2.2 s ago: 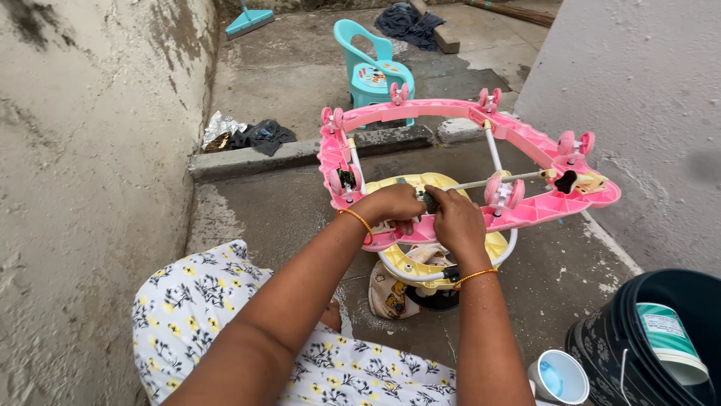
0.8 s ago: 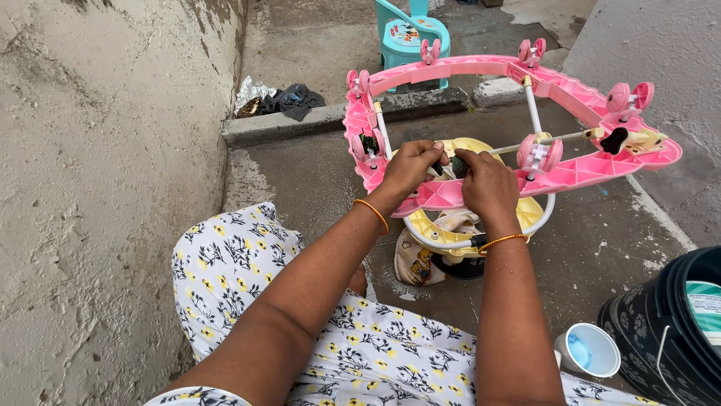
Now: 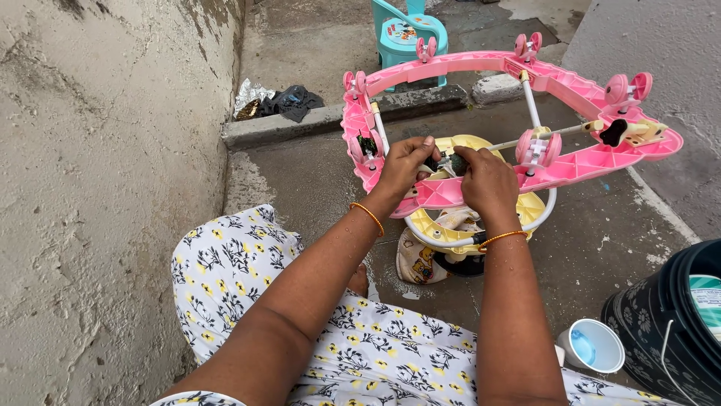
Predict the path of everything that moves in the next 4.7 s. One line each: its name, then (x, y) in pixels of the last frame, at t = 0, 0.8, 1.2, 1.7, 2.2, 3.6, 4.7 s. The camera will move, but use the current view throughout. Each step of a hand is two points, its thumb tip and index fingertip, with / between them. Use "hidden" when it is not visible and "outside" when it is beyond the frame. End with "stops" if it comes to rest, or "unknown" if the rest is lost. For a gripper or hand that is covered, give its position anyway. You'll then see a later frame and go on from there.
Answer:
pink and yellow baby walker: (539, 135) (541, 135) (532, 135) (529, 137) (513, 141) (499, 124) (454, 117)
green scouring pad: (457, 164) (458, 163) (463, 162) (461, 164) (459, 164) (462, 159) (478, 146)
left hand: (429, 139)/(437, 158) (430, 135)/(438, 154) (447, 139)/(448, 168) (459, 165)/(441, 184) (450, 159)/(448, 178) (434, 150)/(444, 155) (411, 190)/(414, 178)
right hand: (470, 167)/(458, 151) (473, 167)/(459, 150) (477, 168)/(461, 151) (472, 166)/(460, 153) (472, 166)/(460, 152) (474, 164)/(461, 148) (491, 149)/(479, 132)

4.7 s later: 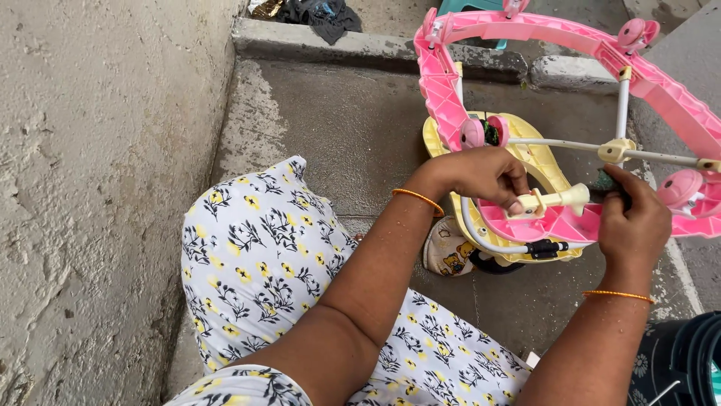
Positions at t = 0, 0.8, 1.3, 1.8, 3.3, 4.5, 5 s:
pink and yellow baby walker: (615, 151) (634, 162) (657, 173) (673, 183) (681, 195) (714, 203) (720, 206)
green scouring pad: (603, 185) (597, 194) (600, 210) (598, 208) (620, 222) (625, 223) (627, 221)
left hand: (515, 214)/(520, 200) (509, 211)/(526, 192) (520, 217)/(560, 197) (530, 224)/(558, 198) (547, 228)/(579, 202) (548, 220)/(588, 201) (564, 218)/(595, 199)
right hand: (618, 194)/(612, 171) (611, 204)/(600, 171) (576, 209)/(581, 192) (616, 189)/(607, 194) (593, 218)/(617, 199) (591, 223)/(621, 199) (601, 214)/(625, 193)

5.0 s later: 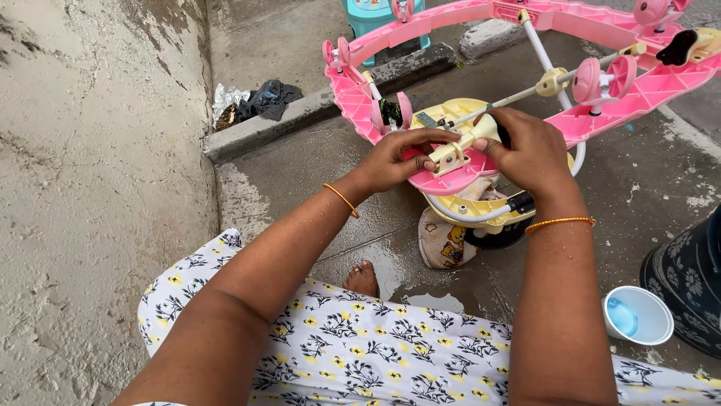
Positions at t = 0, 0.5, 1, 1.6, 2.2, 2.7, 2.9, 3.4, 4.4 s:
pink and yellow baby walker: (551, 82) (528, 84) (517, 87) (484, 100) (479, 98) (484, 107) (502, 97) (515, 89) (438, 89)
green scouring pad: (502, 135) (489, 144) (496, 140) (446, 148) (445, 157) (425, 157) (393, 195) (402, 171) outside
left hand: (436, 167)/(454, 136) (433, 177)/(447, 144) (439, 173)/(450, 138) (436, 161)/(443, 130) (434, 162)/(442, 131) (336, 153)/(336, 145) (369, 134)/(363, 149) (403, 143)/(410, 134) (602, 204)/(619, 195)
right hand: (475, 143)/(490, 112) (463, 148)/(465, 123) (467, 141)/(473, 119) (442, 151)/(443, 139) (442, 157)/(448, 150) (426, 161)/(422, 148) (398, 196)/(389, 188) (402, 177)/(404, 169) outside

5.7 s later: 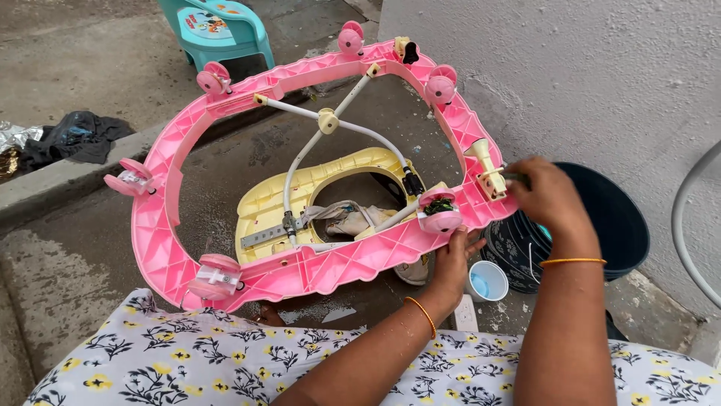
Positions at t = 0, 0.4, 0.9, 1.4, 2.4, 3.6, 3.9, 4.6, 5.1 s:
green scouring pad: (515, 177) (526, 192) (513, 191) (511, 190) (486, 201) hidden hidden (475, 196) (472, 196)
right hand: (513, 185)/(511, 175) (521, 195)/(529, 183) (506, 199)/(514, 195) (497, 202)/(515, 190) (486, 200)/(499, 190) (486, 205)/(487, 205) (490, 202)/(490, 203) (480, 201)/(473, 184) (479, 199)/(477, 191)

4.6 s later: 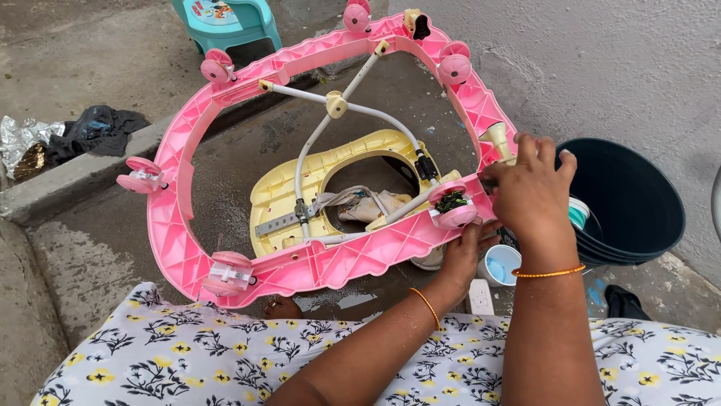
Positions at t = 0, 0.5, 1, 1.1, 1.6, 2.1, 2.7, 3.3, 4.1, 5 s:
green scouring pad: (489, 184) (486, 184) (488, 178) (487, 182) (468, 180) (469, 177) hidden hidden hidden hidden
left hand: (475, 218)/(492, 216) (478, 222)/(496, 219) (473, 222)/(489, 220) (472, 217)/(491, 212) (472, 217)/(485, 207) (468, 212)/(480, 206) (463, 212)/(474, 207) (466, 225)/(485, 219) (472, 217)/(488, 212) (466, 217)/(479, 209)
right hand: (495, 189)/(487, 172) (493, 188)/(491, 178) (499, 177)/(498, 168) (493, 181)/(495, 171) (475, 182)/(479, 177) (471, 189)/(465, 169) (470, 187)/(464, 174) (475, 206)/(462, 196) (467, 199)/(458, 188) (464, 191)/(466, 188)

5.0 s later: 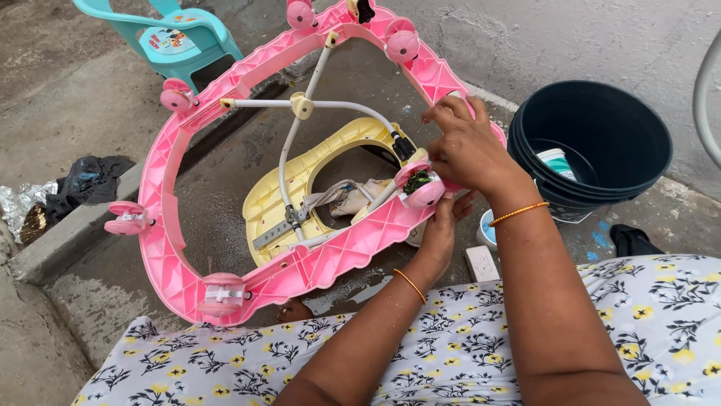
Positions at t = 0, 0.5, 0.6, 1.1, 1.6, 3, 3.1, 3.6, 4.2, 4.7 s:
green scouring pad: hidden (454, 163) (444, 166) (448, 163) (441, 169) (430, 164) (431, 165) (468, 131) (458, 156) (457, 151)
left hand: (447, 190)/(463, 178) (443, 185)/(460, 171) (440, 185)/(455, 173) (444, 182)/(459, 172) (444, 185)/(458, 174) (407, 181)/(412, 174) (407, 180)/(410, 172) (418, 182)/(419, 174) stops
right hand: (437, 166)/(438, 162) (463, 162)/(464, 141) (450, 176)/(448, 158) (461, 173)/(455, 153) (451, 192)/(458, 175) (432, 178)/(434, 161) (431, 183)/(434, 161) (469, 145)/(480, 128) (471, 161)/(475, 146) (457, 155)/(463, 142)

